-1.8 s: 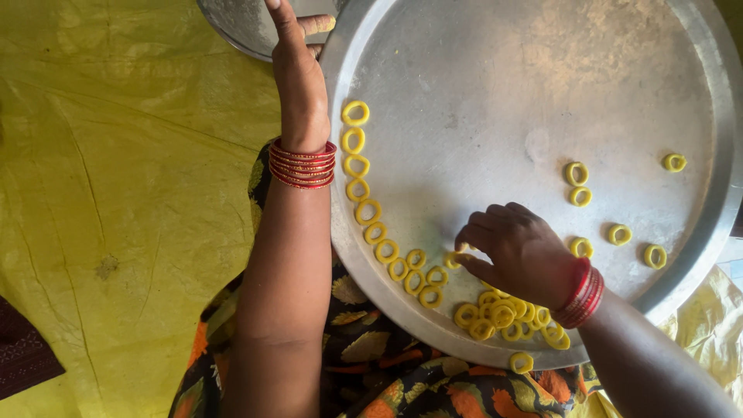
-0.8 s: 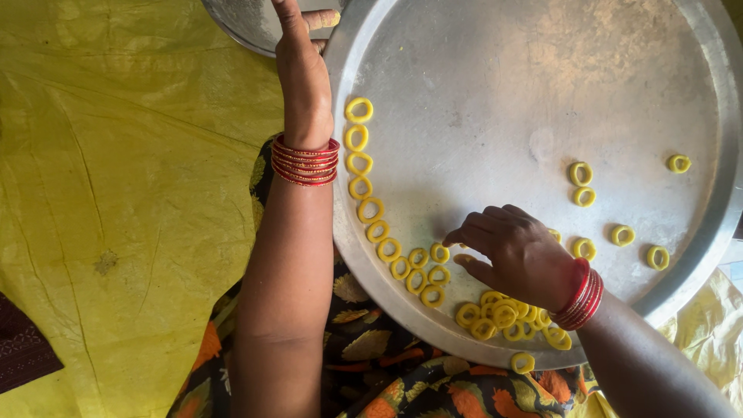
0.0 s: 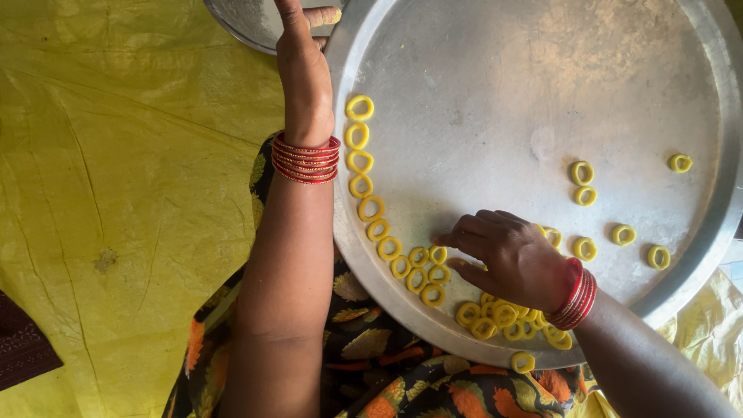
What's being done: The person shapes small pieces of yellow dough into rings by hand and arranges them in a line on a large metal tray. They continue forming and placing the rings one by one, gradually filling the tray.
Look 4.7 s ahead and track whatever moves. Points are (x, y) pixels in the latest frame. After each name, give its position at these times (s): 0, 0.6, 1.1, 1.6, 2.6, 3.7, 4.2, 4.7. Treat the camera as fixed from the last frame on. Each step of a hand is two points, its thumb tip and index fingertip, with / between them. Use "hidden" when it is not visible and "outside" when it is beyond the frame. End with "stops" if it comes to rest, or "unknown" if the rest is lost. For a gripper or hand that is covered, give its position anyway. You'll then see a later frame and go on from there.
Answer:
large round metal tray: (539, 121) (541, 121) (546, 121) (534, 133) (545, 145) (539, 156) stops
yellow dough ring: (582, 173) (582, 173) (582, 173) (582, 173) (442, 189) (407, 228) stops
left hand: (274, 5)/(333, 17) (275, 1)/(335, 17) outside/(335, 14) outside/(333, 13) outside/(328, 16) outside/(332, 16) outside/(327, 9) outside/(331, 5)
right hand: (449, 265)/(437, 242) (435, 274)/(424, 251) (446, 258)/(445, 247) (570, 205)/(568, 187) (444, 203)/(436, 173) (445, 122)/(433, 89) (441, 7)/outside outside

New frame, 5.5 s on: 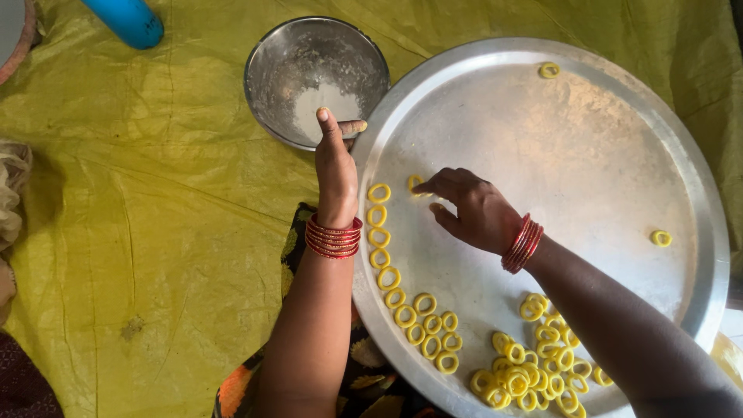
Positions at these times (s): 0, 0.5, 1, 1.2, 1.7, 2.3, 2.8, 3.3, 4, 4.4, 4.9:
yellow dough ring: (417, 186) (415, 175) (419, 220) (420, 265) (417, 285) (415, 286) (414, 285) (416, 288) (412, 285) (415, 291) (416, 284)
right hand: (437, 209)/(418, 188) (431, 185)/(399, 174) (428, 225)/(408, 215) (429, 273)/(410, 259) (431, 297)/(408, 273) (428, 297)/(412, 276) (432, 288)/(411, 274) (424, 286)/(417, 276) (438, 278)/(423, 269) (433, 287)/(424, 275) (436, 269)/(428, 265)

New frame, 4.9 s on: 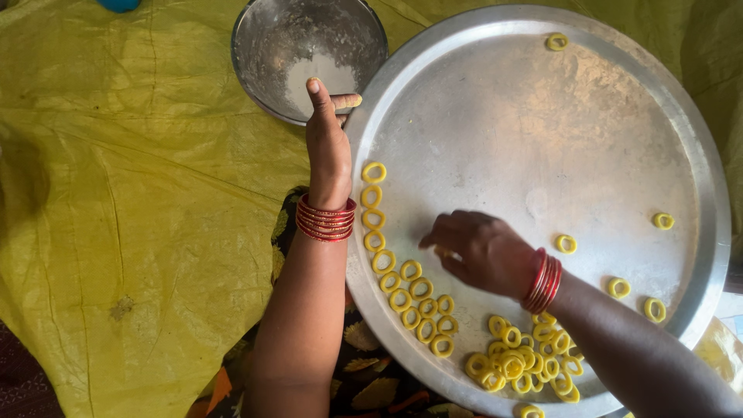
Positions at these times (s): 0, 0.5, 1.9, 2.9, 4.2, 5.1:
large round metal tray: (539, 211) (537, 216) (537, 210) (538, 213) (454, 198) hidden
yellow dough ring: (557, 42) (558, 38) (413, 226) (403, 250) stops
yellow dough ring: (663, 221) (663, 221) (663, 221) (663, 221) (651, 217) (405, 216)
left hand: (308, 88)/(359, 100) (308, 81)/(357, 99) (312, 76)/(360, 95) (310, 77)/(359, 97) (613, 216)/(608, 213) (388, 211)/(390, 199)
right hand: (432, 250)/(424, 246) (539, 80)/(560, 34) (424, 237)/(404, 218) (473, 225)/(462, 211) (679, 209)/(662, 203) unknown

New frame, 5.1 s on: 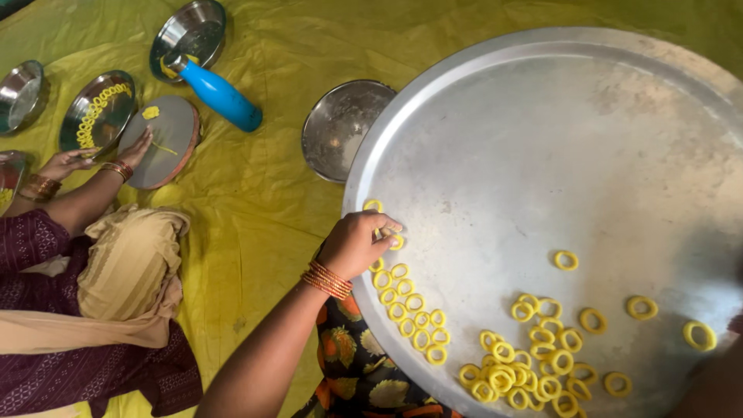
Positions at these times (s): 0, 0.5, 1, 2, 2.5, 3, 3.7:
large round metal tray: hidden hidden (559, 238) hidden hidden (550, 239) (512, 239)
yellow dough ring: (395, 242) (389, 254) stops
yellow dough ring: (565, 260) (565, 260) (565, 260) (397, 234) (387, 239) (386, 240) hidden
left hand: (395, 240)/(398, 230) (393, 248)/(387, 246) (424, 244)/(425, 237) (399, 230)/(397, 226) (383, 232)/(385, 227) (379, 234)/(389, 222) (450, 237)/(461, 221)

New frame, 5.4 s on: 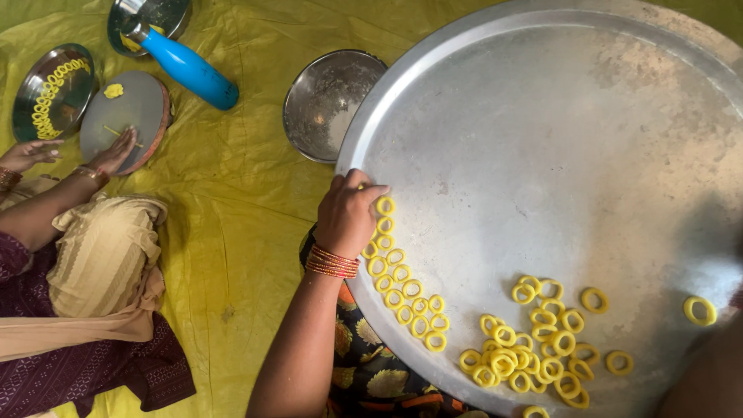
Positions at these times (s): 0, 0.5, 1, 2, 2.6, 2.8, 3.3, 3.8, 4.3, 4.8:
yellow dough ring: (699, 310) (699, 310) (699, 310) (639, 258) (394, 182) (391, 183) stops
left hand: (378, 199)/(387, 190) (377, 201)/(390, 199) (397, 195)/(409, 183) (628, 261)/(629, 250) (391, 175)/(390, 171) (387, 174)/(380, 173) (382, 178)/(388, 171) (380, 178)/(394, 181) (379, 176)/(391, 179) (379, 174)/(387, 173)

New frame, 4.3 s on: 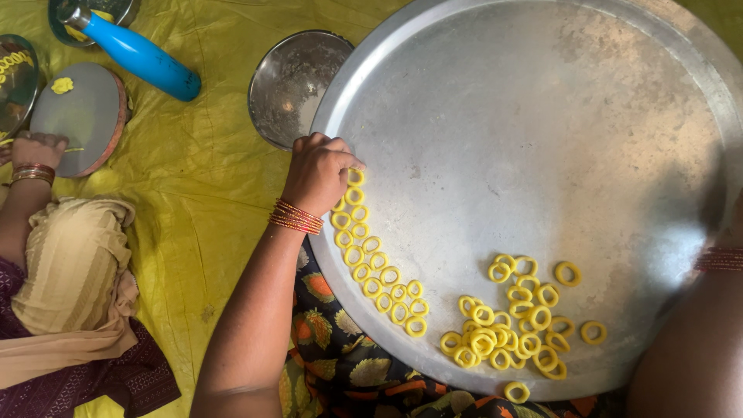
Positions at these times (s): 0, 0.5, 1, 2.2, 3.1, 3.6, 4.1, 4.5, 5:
large round metal tray: (531, 193) (530, 193) (530, 193) (530, 192) (533, 191) (537, 188) (547, 181) (534, 171) (523, 167)
left hand: (348, 167)/(360, 169) (347, 164)/(356, 163) (352, 172)/(355, 165) (352, 168)/(350, 165) (353, 168)/(367, 160) (330, 107)/(319, 94) (320, 115)/(315, 151) stops
right hand: (722, 149)/(719, 156) (722, 151)/(722, 157) (721, 151)/(722, 155) (720, 153)/(727, 153) (721, 154)/(732, 150) (726, 151)/(740, 145) unknown

